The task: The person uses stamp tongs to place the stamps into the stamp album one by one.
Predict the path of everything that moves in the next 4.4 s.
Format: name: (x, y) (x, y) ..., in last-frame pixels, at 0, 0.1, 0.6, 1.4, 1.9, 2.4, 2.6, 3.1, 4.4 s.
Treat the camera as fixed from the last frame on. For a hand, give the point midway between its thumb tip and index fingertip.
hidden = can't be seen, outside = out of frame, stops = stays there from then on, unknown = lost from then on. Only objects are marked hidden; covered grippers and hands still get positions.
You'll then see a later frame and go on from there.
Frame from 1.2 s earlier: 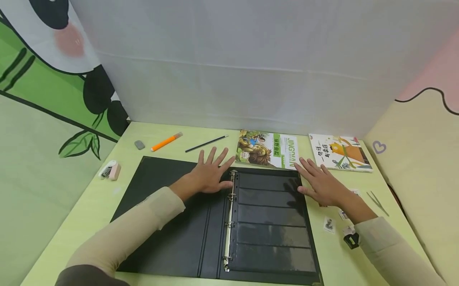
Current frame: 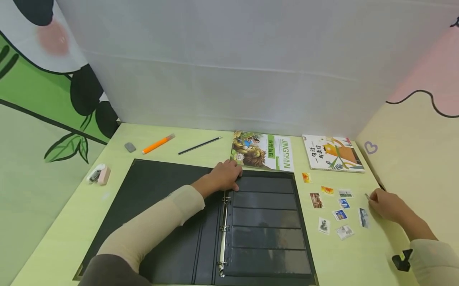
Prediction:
metal stamp tongs: (369, 198) (368, 198) (365, 185) (321, 175) (314, 177) (314, 173) (312, 174) (310, 165) (257, 178)
orange and yellow stamp: (306, 177) (306, 177) (306, 177) (306, 177) (306, 177) (306, 177) (306, 179) (302, 169) (251, 183)
right hand: (363, 201) (363, 201) (355, 186) (314, 175) (309, 175) (309, 173) (307, 174) (304, 165) (253, 176)

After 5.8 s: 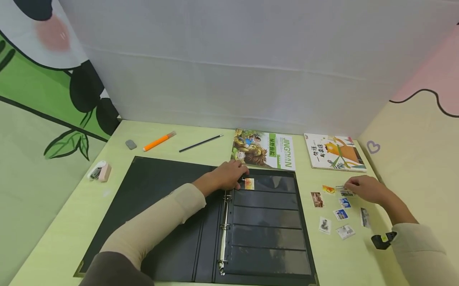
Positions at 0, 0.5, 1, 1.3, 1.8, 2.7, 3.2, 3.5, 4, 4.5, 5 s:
metal stamp tongs: (343, 188) (339, 190) (323, 169) (300, 162) (278, 170) (276, 176) (274, 177) (275, 176) (273, 176) (272, 177) (309, 176)
orange and yellow stamp: (328, 190) (327, 189) (311, 172) (289, 165) (270, 176) (268, 185) stops
right hand: (336, 187) (333, 190) (318, 171) (295, 162) (273, 169) (271, 173) (268, 173) (269, 171) (266, 173) (266, 173) (303, 175)

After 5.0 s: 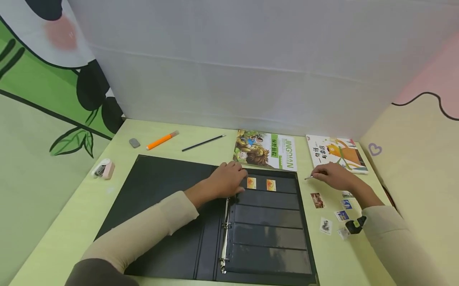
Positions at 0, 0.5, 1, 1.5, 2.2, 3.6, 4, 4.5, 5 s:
metal stamp tongs: (311, 177) (329, 194) (325, 193) (316, 181) (283, 172) (262, 181) (258, 179) (264, 187) (269, 190)
reddish-brown stamp: (318, 200) (318, 200) (315, 199) (305, 184) (271, 175) (253, 189) (254, 190) (258, 197) (262, 199)
left hand: (239, 184) (238, 197) (236, 198) (239, 200) stops
right hand: (304, 176) (323, 192) (319, 192) (310, 181) (278, 172) (256, 180) (254, 178) (259, 184) (263, 187)

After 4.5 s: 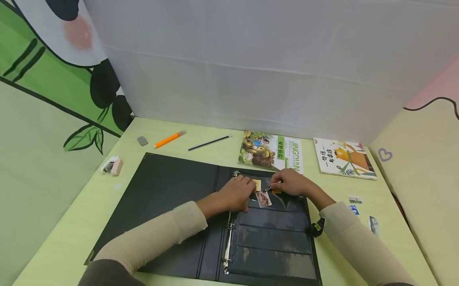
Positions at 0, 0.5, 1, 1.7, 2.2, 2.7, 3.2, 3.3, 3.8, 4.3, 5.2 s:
metal stamp tongs: (269, 189) (274, 192) (270, 182) (267, 190) (304, 179) (363, 214) (355, 213) (355, 212) (326, 181) (289, 184) (277, 193)
dark blue stamp with white border: (349, 220) (349, 220) (349, 220) (349, 220) (349, 220) (349, 220) (344, 217) (343, 215) (315, 184) (281, 191) (275, 203)
right hand: (264, 186) (269, 189) (265, 181) (262, 188) (298, 179) (356, 213) (351, 214) (350, 211) (322, 181) (284, 181) (271, 189)

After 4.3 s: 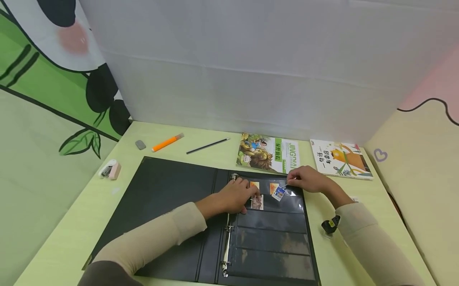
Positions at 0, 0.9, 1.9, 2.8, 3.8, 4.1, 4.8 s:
metal stamp tongs: (287, 185) (275, 194) (353, 202) (352, 201) (267, 192) (258, 205) (254, 207)
dark blue stamp with white border: (279, 192) (273, 205) stops
light blue and white stamp: (349, 209) (349, 209) (349, 209) (342, 206) (261, 201) (256, 216) (253, 220)
left hand: (247, 203) (247, 203) (241, 216) (241, 217) (242, 209) stops
right hand: (281, 183) (269, 191) (347, 199) (348, 201) (262, 189) (254, 201) (249, 205)

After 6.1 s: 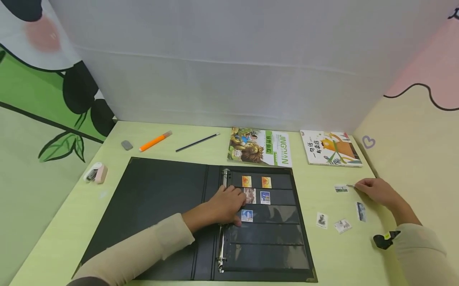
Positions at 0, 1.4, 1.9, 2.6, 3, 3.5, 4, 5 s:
metal stamp tongs: (353, 187) (265, 200) (272, 190) (332, 211) (326, 216) (310, 189) (259, 208) (256, 213)
grey-green landscape stamp: (341, 188) (266, 213) (266, 214) (266, 214) (266, 214) (266, 214) (266, 214) hidden
white stamp with black figure: (322, 220) (322, 220) (322, 220) (322, 220) (319, 224) (299, 196) (250, 219) (246, 234)
left hand: (236, 215) (239, 215) (241, 213) (234, 234) (233, 235) (235, 233) stops
right hand: (347, 185) (258, 196) (267, 188) (327, 208) (323, 212) (306, 189) (254, 205) (248, 217)

